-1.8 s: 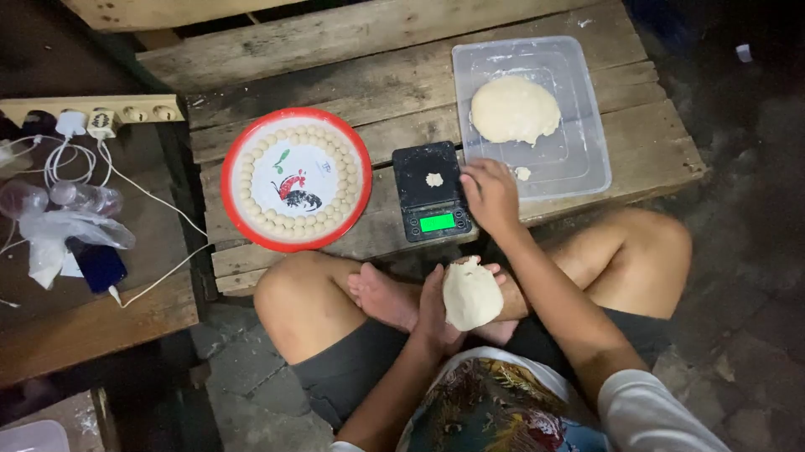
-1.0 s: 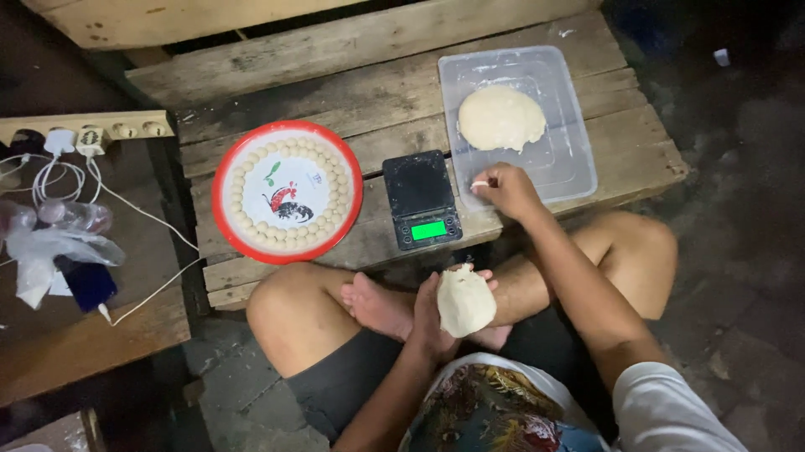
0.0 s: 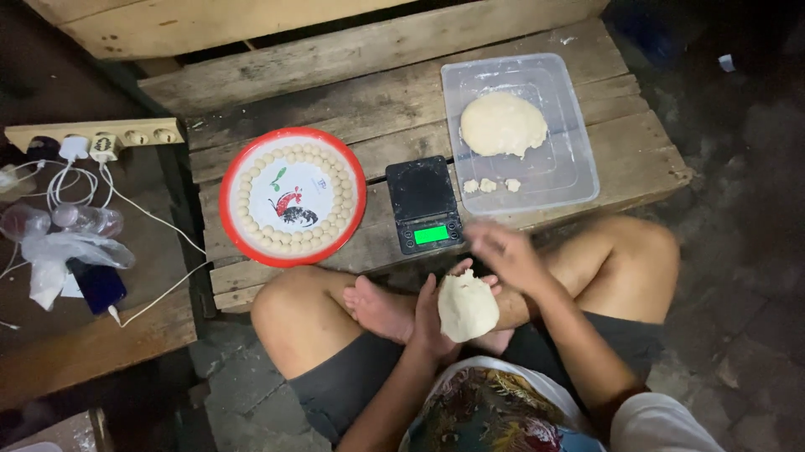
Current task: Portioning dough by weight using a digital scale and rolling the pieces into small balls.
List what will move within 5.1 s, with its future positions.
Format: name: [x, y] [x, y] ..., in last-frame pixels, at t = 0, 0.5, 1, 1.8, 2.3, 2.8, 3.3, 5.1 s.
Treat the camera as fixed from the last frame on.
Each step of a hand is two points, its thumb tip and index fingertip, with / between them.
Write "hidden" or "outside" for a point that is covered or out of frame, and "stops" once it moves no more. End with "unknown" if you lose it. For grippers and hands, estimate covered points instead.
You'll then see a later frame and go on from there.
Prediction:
flattened dough slab: [467, 306] [470, 318] [471, 303] [478, 315] [445, 230] [408, 213] [381, 229] [440, 313]
small dough piece: hidden hidden hidden hidden [490, 245] [477, 199] hidden [425, 193]
left hand: [433, 272]/[469, 261] [431, 274]/[472, 266] [440, 278]/[465, 284] [456, 300]/[478, 297] [436, 238]/[437, 235] [385, 227]/[382, 216] [349, 227]/[362, 218] [426, 274]/[468, 261]
right hand: [473, 244]/[467, 231] [474, 309]/[475, 301] [485, 275]/[477, 268] [498, 278]/[498, 281] [489, 236]/[485, 237] [498, 182]/[478, 186] [424, 191]/[427, 193] [455, 303]/[459, 277]

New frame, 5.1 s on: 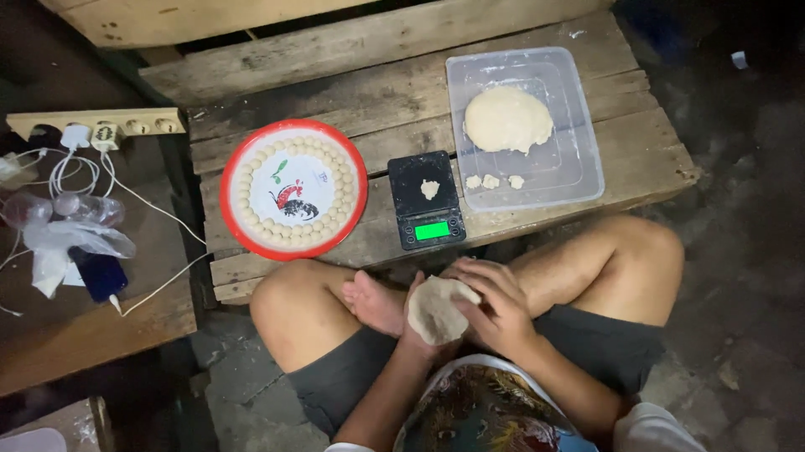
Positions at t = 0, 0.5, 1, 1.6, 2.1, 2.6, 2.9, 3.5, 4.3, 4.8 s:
flattened dough slab: [440, 310] [444, 306] [445, 304] [452, 306] [450, 304] [451, 302] [451, 302] [452, 303] [450, 313] [465, 286]
small dough piece: [429, 190] [429, 190] [429, 190] [471, 181] [540, 173] stops
right hand: [455, 300]/[460, 274] outside/[788, 247] [470, 200]/[472, 191] [465, 191]/[468, 178] [538, 182]/[540, 164] [534, 178]/[534, 169] [533, 176]/[536, 172] [542, 178]/[537, 176] [466, 307]/[461, 285] [483, 273]/[481, 258]

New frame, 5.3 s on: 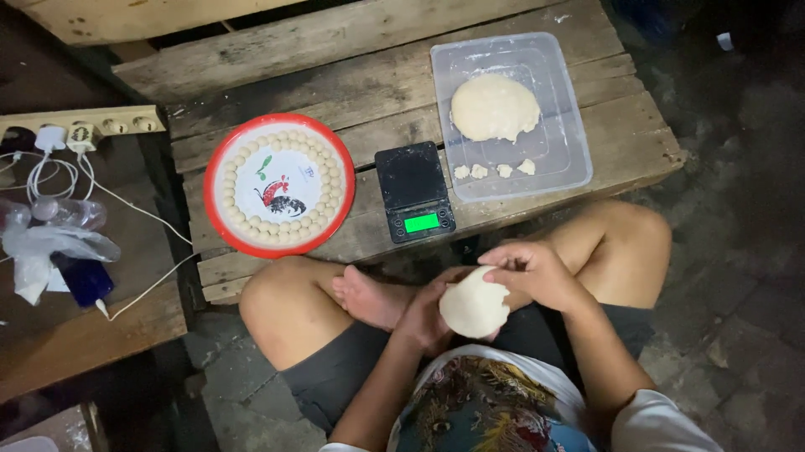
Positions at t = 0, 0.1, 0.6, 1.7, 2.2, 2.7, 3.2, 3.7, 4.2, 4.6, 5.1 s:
flattened dough slab: [474, 303] [475, 306] [473, 294] [453, 300] [466, 305] [464, 301] stops
small dough piece: hidden hidden hidden [492, 201] [413, 184] stops
left hand: [445, 283]/[467, 271] [461, 288]/[468, 277] [475, 292]/[470, 280] [457, 301]/[447, 291] [465, 305]/[454, 291] [454, 290]/[452, 281] [424, 271]/[449, 271] [429, 275]/[457, 268] [428, 271]/[455, 269] stops
right hand: [486, 280]/[485, 262] [478, 280]/[476, 263] [488, 260]/[486, 257] [495, 200]/[496, 184] [417, 190]/[420, 179] [477, 217]/[472, 211] [480, 274]/[477, 269] [487, 276]/[488, 278] [490, 212]/[487, 212] [429, 189]/[434, 184] [444, 182]/[446, 182]

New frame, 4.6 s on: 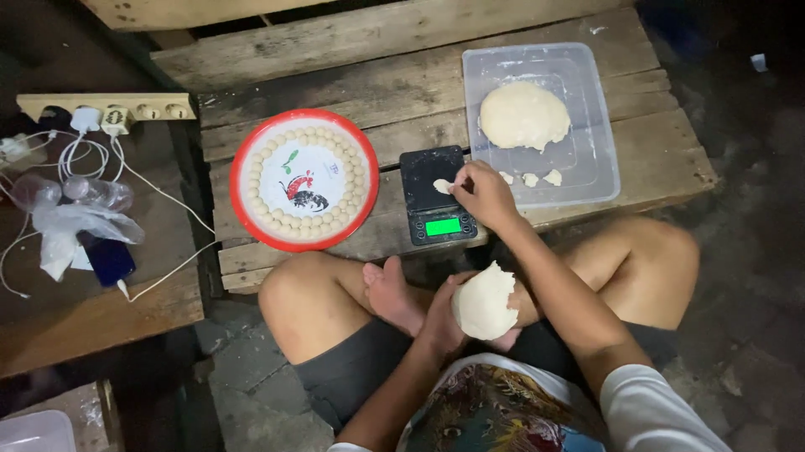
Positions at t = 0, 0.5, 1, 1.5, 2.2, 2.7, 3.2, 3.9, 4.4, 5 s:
left hand: [451, 273]/[474, 273] [452, 271]/[479, 271] [448, 272]/[476, 271] [448, 271]/[473, 273] [447, 270]/[477, 270] [474, 285]/[476, 277] [482, 288]/[478, 281] [475, 283]/[474, 276] stops
right hand: [453, 192]/[459, 187] [470, 185]/[471, 185] [511, 251]/[500, 255] [492, 204]/[491, 200] [452, 180]/[454, 177] [483, 291]/[489, 276] [477, 221]/[482, 212] [485, 259]/[479, 261] [498, 282]/[498, 283] [476, 191]/[470, 194]

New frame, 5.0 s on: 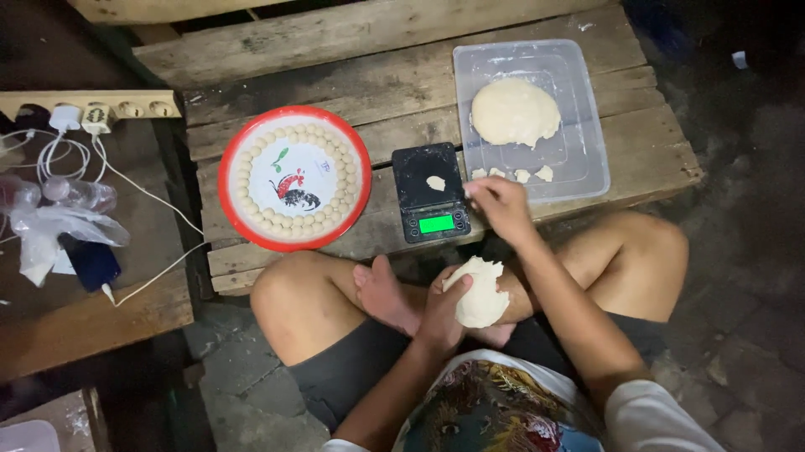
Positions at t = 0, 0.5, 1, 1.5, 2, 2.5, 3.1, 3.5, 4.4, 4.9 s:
flattened dough slab: [479, 293] [481, 295] [485, 318] [477, 337] [450, 311] [414, 263] [399, 281] [408, 282] stops
left hand: [471, 276]/[470, 271] [475, 279]/[472, 272] [482, 305]/[481, 289] [470, 323]/[488, 309] [431, 283]/[449, 280] [372, 246]/[390, 231] [350, 262]/[385, 250] [362, 266]/[395, 251] [367, 264]/[408, 251] [364, 267]/[403, 255]
right hand: [473, 187]/[467, 190] [450, 181]/[448, 184] [431, 243]/[428, 244] [410, 278]/[411, 285] [437, 300]/[420, 272] [467, 226]/[470, 217] [458, 227]/[451, 205] [460, 226]/[453, 205] [471, 208]/[473, 190] [469, 206]/[474, 191]

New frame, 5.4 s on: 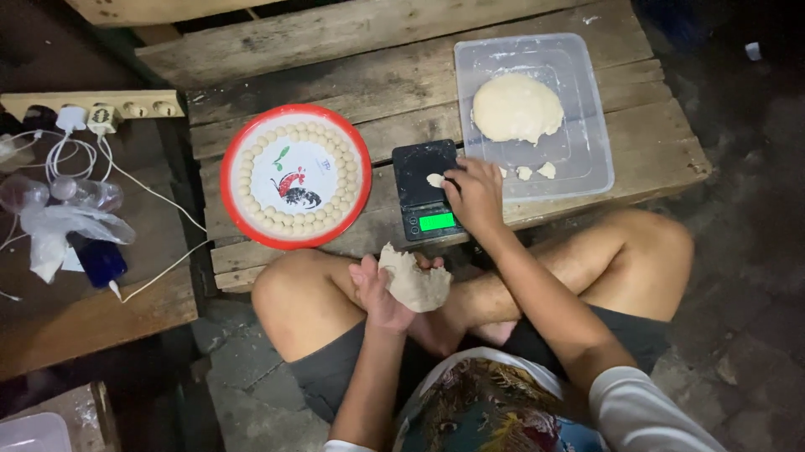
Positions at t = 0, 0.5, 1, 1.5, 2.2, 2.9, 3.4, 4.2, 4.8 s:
flattened dough slab: [416, 280] [418, 281] [421, 281] [449, 279] [470, 294] [475, 297] [474, 296] [479, 296] [480, 298]
small dough piece: [435, 180] [435, 180] [435, 180] [435, 180] [435, 180] [435, 180] [435, 180] [478, 174] [493, 193]
left hand: [368, 264]/[409, 252] [374, 265]/[410, 251] [379, 267]/[414, 249] [434, 261]/[442, 257] [472, 271]/[472, 269] [478, 279]/[476, 273] stops
right hand: [444, 184]/[446, 177] [438, 181]/[443, 177] [442, 179]/[444, 181] [456, 267]/[456, 270] [495, 222]/[490, 217] [447, 181]/[449, 171] [442, 177]/[445, 168] [475, 183]/[483, 177] [498, 191]/[495, 188]

